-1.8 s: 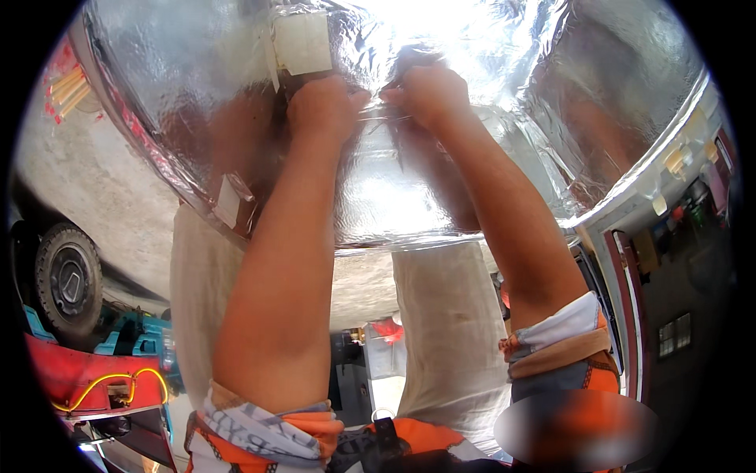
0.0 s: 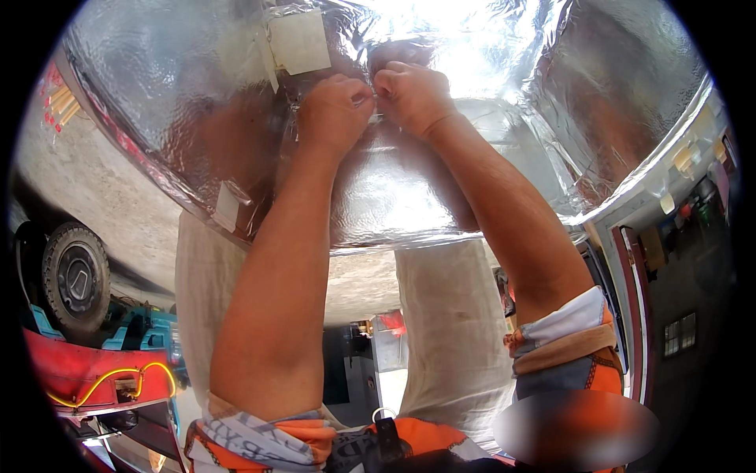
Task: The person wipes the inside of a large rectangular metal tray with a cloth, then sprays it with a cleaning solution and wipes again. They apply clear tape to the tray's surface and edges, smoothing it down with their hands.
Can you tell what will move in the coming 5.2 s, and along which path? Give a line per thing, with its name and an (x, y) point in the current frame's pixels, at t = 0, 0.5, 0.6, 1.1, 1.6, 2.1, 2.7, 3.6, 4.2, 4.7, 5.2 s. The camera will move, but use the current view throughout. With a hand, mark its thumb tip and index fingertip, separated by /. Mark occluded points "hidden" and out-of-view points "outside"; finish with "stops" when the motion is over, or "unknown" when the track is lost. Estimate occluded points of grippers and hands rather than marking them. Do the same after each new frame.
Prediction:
short strip of clear tape: hidden hidden hidden hidden hidden hidden (410, 107) (427, 98) (438, 101) stops
left hand: (366, 99)/(364, 98) (362, 90)/(358, 87) (363, 87)/(360, 82) (363, 92)/(353, 96) (358, 92)/(349, 97) (378, 102)/(381, 103) (388, 118)/(395, 107) (403, 110)/(405, 108) (419, 93)/(412, 95) (361, 101)/(360, 105) (358, 105)/(345, 108)
right hand: (385, 89)/(387, 92) (390, 88)/(391, 87) (390, 89)/(389, 86) (417, 77)/(416, 73) (405, 93)/(419, 86) (402, 89)/(418, 84) (435, 92)/(430, 90) (443, 116)/(435, 100) (449, 94)/(450, 94) (500, 106)/(498, 111) (520, 90)/(517, 82)

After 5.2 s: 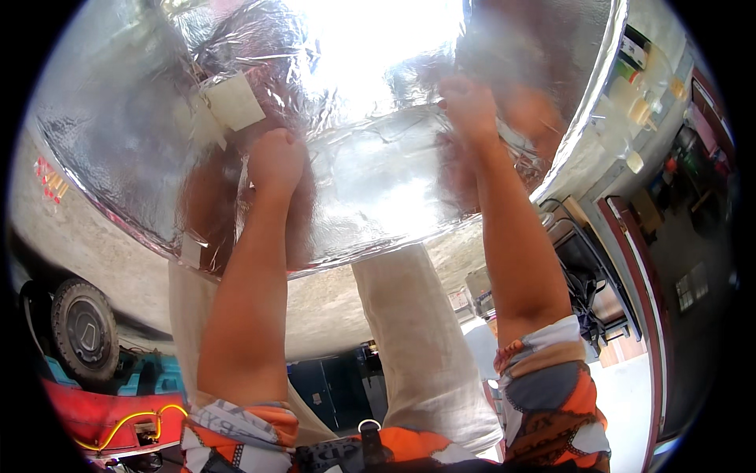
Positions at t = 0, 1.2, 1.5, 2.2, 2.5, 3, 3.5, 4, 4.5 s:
yellowish roll of clear tape: hidden (526, 242) (526, 242) (526, 242) (526, 242) (526, 242) (526, 242) (546, 277) (552, 293)
short strip of clear tape: (369, 125) (351, 264) (286, 328) (315, 368) (396, 329) hidden hidden hidden hidden
left hand: (299, 141)/(290, 145) (321, 281)/(317, 291) (258, 340)/(250, 347) (309, 362)/(309, 351) (400, 356)/(412, 348) (442, 323)/(452, 313) (502, 268)/(501, 263) (555, 284)/(572, 273) (545, 290)/(539, 284)
right hand: (448, 91)/(444, 83) (379, 225)/(365, 202) (283, 349)/(269, 298) (315, 367)/(310, 349) (416, 333)/(394, 319) (461, 285)/(472, 279) (500, 248)/(517, 246) (522, 294)/(536, 290) (517, 305)/(533, 302)

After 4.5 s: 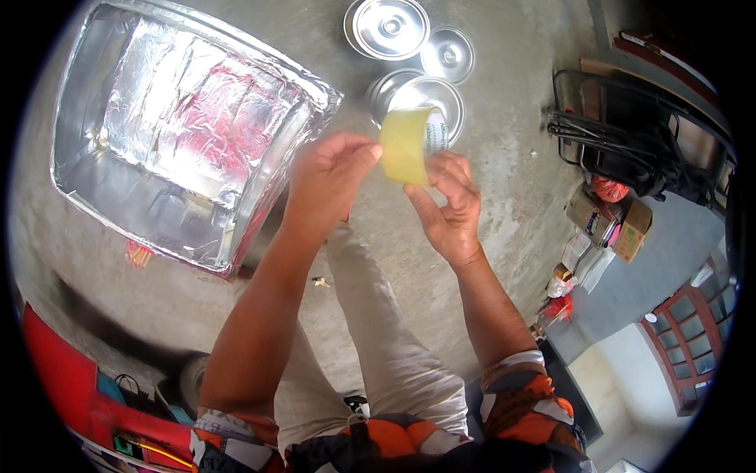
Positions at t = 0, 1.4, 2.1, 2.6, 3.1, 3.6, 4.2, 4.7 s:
yellowish roll of clear tape: (413, 144) (327, 221) (306, 230) (285, 277) (293, 272) (315, 262) (330, 256) (340, 251)
long strip of clear tape: hidden hidden hidden (239, 265) (203, 290) (202, 310) (204, 314) (211, 328)
left hand: (373, 149)/(372, 149) (295, 226)/(278, 195) (270, 217)/(269, 219) (214, 259)/(211, 267) (153, 301)/(156, 305) (124, 328)/(131, 330) (109, 351)/(114, 348) (101, 364)/(105, 360)
right hand: (410, 187)/(415, 172) (341, 233)/(329, 203) (318, 241)/(317, 207) (302, 286)/(294, 255) (302, 289)/(293, 259) (326, 282)/(314, 251) (347, 283)/(330, 248) (359, 281)/(341, 246)

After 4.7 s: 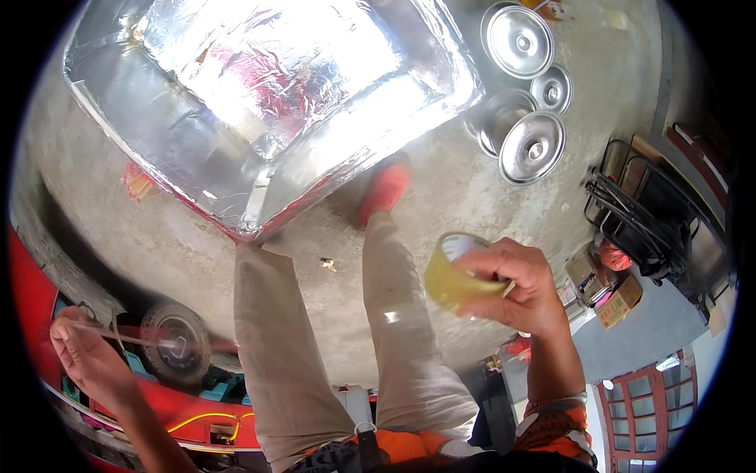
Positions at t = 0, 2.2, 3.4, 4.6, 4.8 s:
yellowish roll of clear tape: (463, 273) (575, 274) (550, 147) stops
long strip of clear tape: (254, 335) hidden (144, 347) (210, 158) (254, 143)
left hand: (64, 330)/(70, 324) (81, 351)/(75, 347) (91, 306)/(88, 294) (124, 239)/(130, 243) (153, 213)/(160, 218)
right hand: (463, 308)/(462, 266) (588, 338)/(601, 329) (534, 155)/(551, 153) (391, 32)/(399, 45) (387, 55)/(406, 54)

